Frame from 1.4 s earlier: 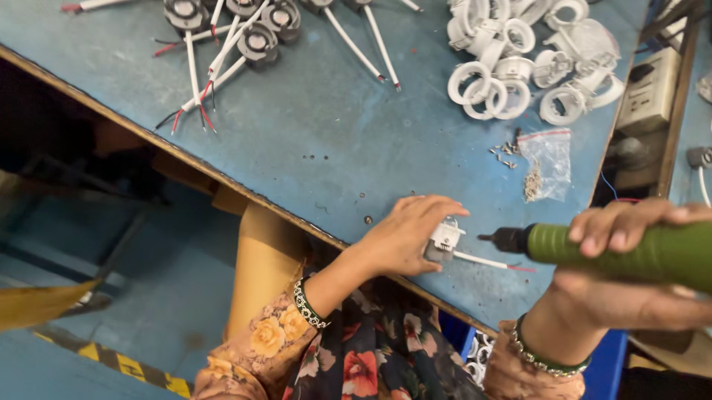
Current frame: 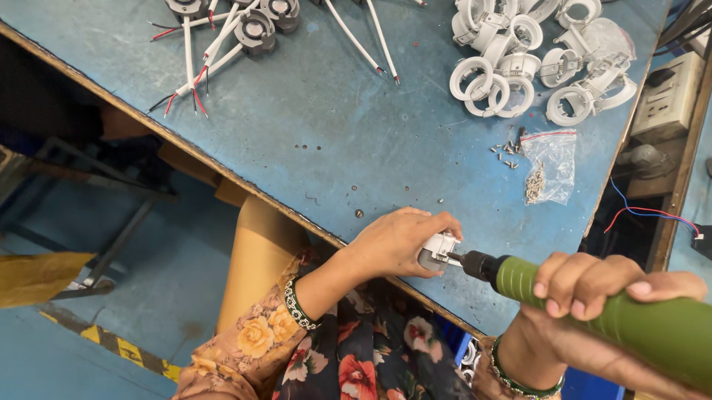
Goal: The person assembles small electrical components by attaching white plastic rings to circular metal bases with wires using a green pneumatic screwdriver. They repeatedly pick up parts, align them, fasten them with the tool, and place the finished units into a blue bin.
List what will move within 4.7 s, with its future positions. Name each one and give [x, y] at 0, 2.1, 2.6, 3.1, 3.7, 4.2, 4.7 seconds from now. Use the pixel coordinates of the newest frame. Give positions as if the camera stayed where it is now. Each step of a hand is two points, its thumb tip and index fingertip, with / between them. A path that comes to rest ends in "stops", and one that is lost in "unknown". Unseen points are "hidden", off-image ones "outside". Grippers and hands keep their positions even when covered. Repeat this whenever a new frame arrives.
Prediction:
green pneumatic screwdriver: [595, 306] hidden hidden hidden [694, 279] stops
assembled wired light with white ring: [438, 251] [440, 249] [444, 253] [439, 245] [439, 256] [475, 277] [555, 301]
left hand: [439, 273]/[454, 235] [441, 259]/[453, 227] [442, 263]/[456, 234] [443, 262]/[452, 229] [429, 291]/[444, 232] [437, 310]/[455, 275] [356, 264]/[360, 243]

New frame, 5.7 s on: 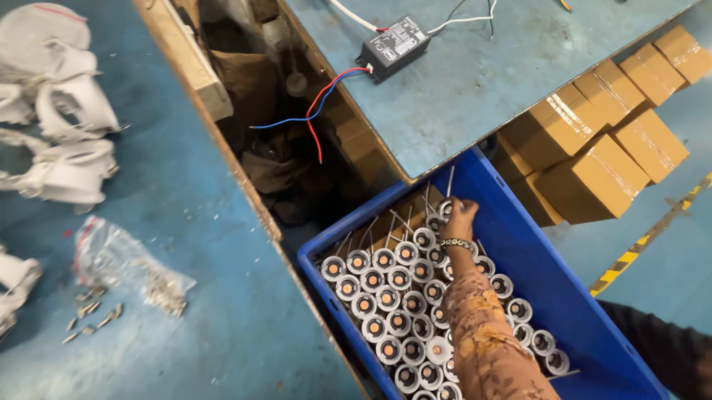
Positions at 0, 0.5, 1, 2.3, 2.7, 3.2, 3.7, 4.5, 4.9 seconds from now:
white plastic ring: outside outside outside outside outside outside outside [13, 270] outside
right hand: [443, 224]/[448, 199] [442, 212]/[434, 208] [422, 227]/[428, 205] [318, 311]/[316, 299] outside outside outside [305, 361]/[300, 350] outside/[288, 389]

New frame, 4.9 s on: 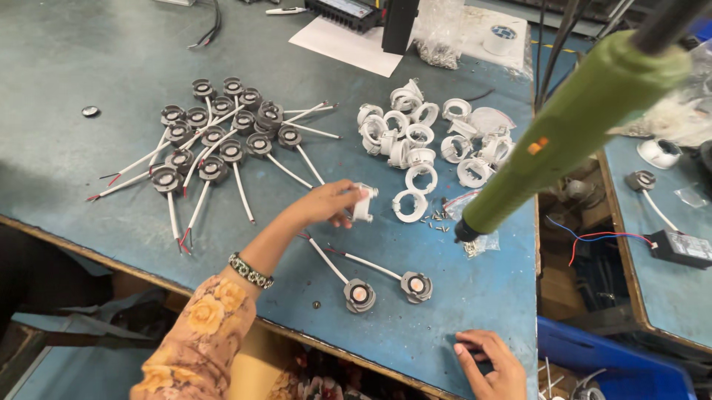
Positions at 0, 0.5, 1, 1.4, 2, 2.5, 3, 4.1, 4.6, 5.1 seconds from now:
round metal base with wire: [359, 294] [359, 294] [313, 224] [307, 211] stops
white plastic ring: [363, 202] [371, 233] [371, 233] [371, 233] [403, 271] [417, 278] stops
left hand: [364, 201]/[365, 192] [356, 274]/[384, 238] [299, 245]/[303, 235] [359, 257]/[359, 213] [395, 298]/[402, 240] [409, 303]/[425, 253] [403, 300]/[419, 255] [404, 225]/[409, 212] [416, 225]/[424, 227] [422, 225]/[426, 228]
right hand: [459, 347]/[460, 336] [461, 348]/[463, 336] [457, 345]/[459, 332] [459, 340]/[462, 329] [454, 344]/[458, 332] [448, 344]/[450, 332] [442, 279]/[440, 258] [450, 223]/[433, 217] [430, 226]/[428, 215] [436, 226]/[432, 220]

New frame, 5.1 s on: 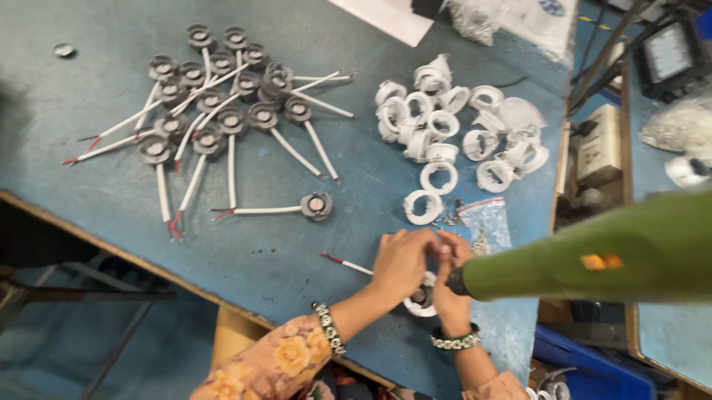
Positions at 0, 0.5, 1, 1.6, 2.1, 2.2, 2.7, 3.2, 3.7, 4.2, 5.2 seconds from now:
green pneumatic screwdriver: [595, 258] [595, 258] [595, 258] [595, 258] [595, 258] [595, 258] [595, 258] [595, 258] [595, 258] [595, 258] [578, 383]
round metal base with wire: [422, 296] [422, 296] [410, 300] [390, 334] [384, 332] [385, 333] [386, 331] [390, 329] [387, 330] [390, 332] [410, 340]
white plastic ring: [423, 296] [423, 296] [413, 300] [394, 318] [389, 317] [390, 318] [392, 316] [393, 315] [391, 314] [394, 318] [415, 328]
left hand: [433, 247]/[437, 249] [431, 247]/[435, 245] [392, 320]/[407, 274] [381, 373]/[387, 304] [385, 354]/[391, 310] [386, 355]/[392, 310] [387, 356]/[391, 309] [387, 355]/[391, 305] [390, 355]/[389, 305] [389, 364]/[393, 291] [405, 363]/[413, 323]
right hand: [447, 248]/[443, 238] [448, 246]/[449, 234] [416, 333]/[427, 298] [383, 350]/[407, 310] [447, 294]/[447, 271] [452, 277]/[451, 261] [461, 257]/[461, 247] [439, 269]/[439, 262] [397, 333]/[393, 324] [541, 329]/[567, 260] outside/[554, 368]

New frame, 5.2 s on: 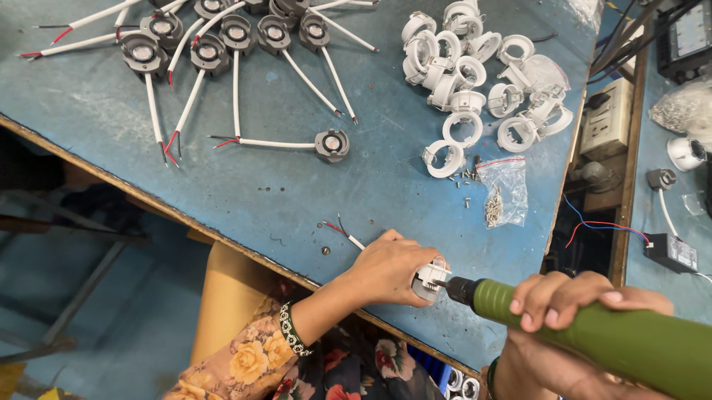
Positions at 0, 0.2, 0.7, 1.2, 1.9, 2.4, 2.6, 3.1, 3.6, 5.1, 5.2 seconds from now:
green pneumatic screwdriver: [590, 328] [584, 323] [566, 310] [494, 300] [678, 293] [678, 293] [678, 293] [678, 293] [678, 293] [608, 336] [604, 332]
round metal base with wire: [425, 287] [425, 286] [428, 288] [430, 285] [451, 293] [430, 307] [420, 300] [421, 297] stops
white plastic ring: [433, 276] [433, 274] [437, 275] [439, 273] [460, 287] [437, 291] [428, 285] [429, 283] [425, 276] [427, 283] [428, 284]
left hand: [428, 305]/[438, 269] [428, 302]/[438, 271] [431, 298]/[442, 270] [431, 292]/[440, 266] [446, 307]/[471, 274] [429, 332]/[444, 278] [422, 318]/[438, 271] [429, 317]/[439, 273] [426, 311]/[432, 266] [428, 312]/[442, 272] [429, 313]/[442, 273]
right hand: [682, 386]/[602, 309] [667, 366]/[611, 296] [551, 318]/[604, 297] [575, 304]/[571, 296] [611, 364]/[600, 281] [430, 322]/[460, 287] [434, 310]/[453, 272] [465, 203]/[468, 197] [436, 287]/[438, 279] [671, 396]/[575, 316] [659, 391]/[569, 312]

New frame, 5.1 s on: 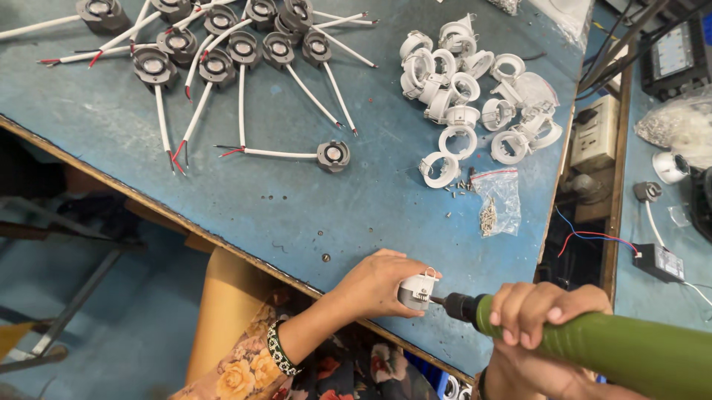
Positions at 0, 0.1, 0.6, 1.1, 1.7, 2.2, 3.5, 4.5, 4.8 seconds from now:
green pneumatic screwdriver: [590, 337] [586, 333] [576, 325] [502, 290] [474, 295] hidden [553, 154] stops
round metal base with wire: [412, 297] [413, 298] [416, 299] [418, 299] [418, 306] [420, 301] [432, 283] [434, 278] [450, 283]
white plastic ring: [421, 288] [421, 289] [425, 289] [425, 288] [426, 293] [427, 289] [431, 284] [435, 279] [453, 282]
left hand: [421, 316]/[435, 277] [422, 317]/[435, 278] [423, 316]/[435, 277] [425, 309]/[436, 275] [426, 314]/[437, 282] [426, 311]/[437, 274] [419, 305]/[421, 277] outside outside
right hand: [646, 393]/[560, 318] [636, 388]/[554, 315] [621, 371]/[552, 312] [546, 310]/[538, 305] [517, 329]/[532, 323] unknown

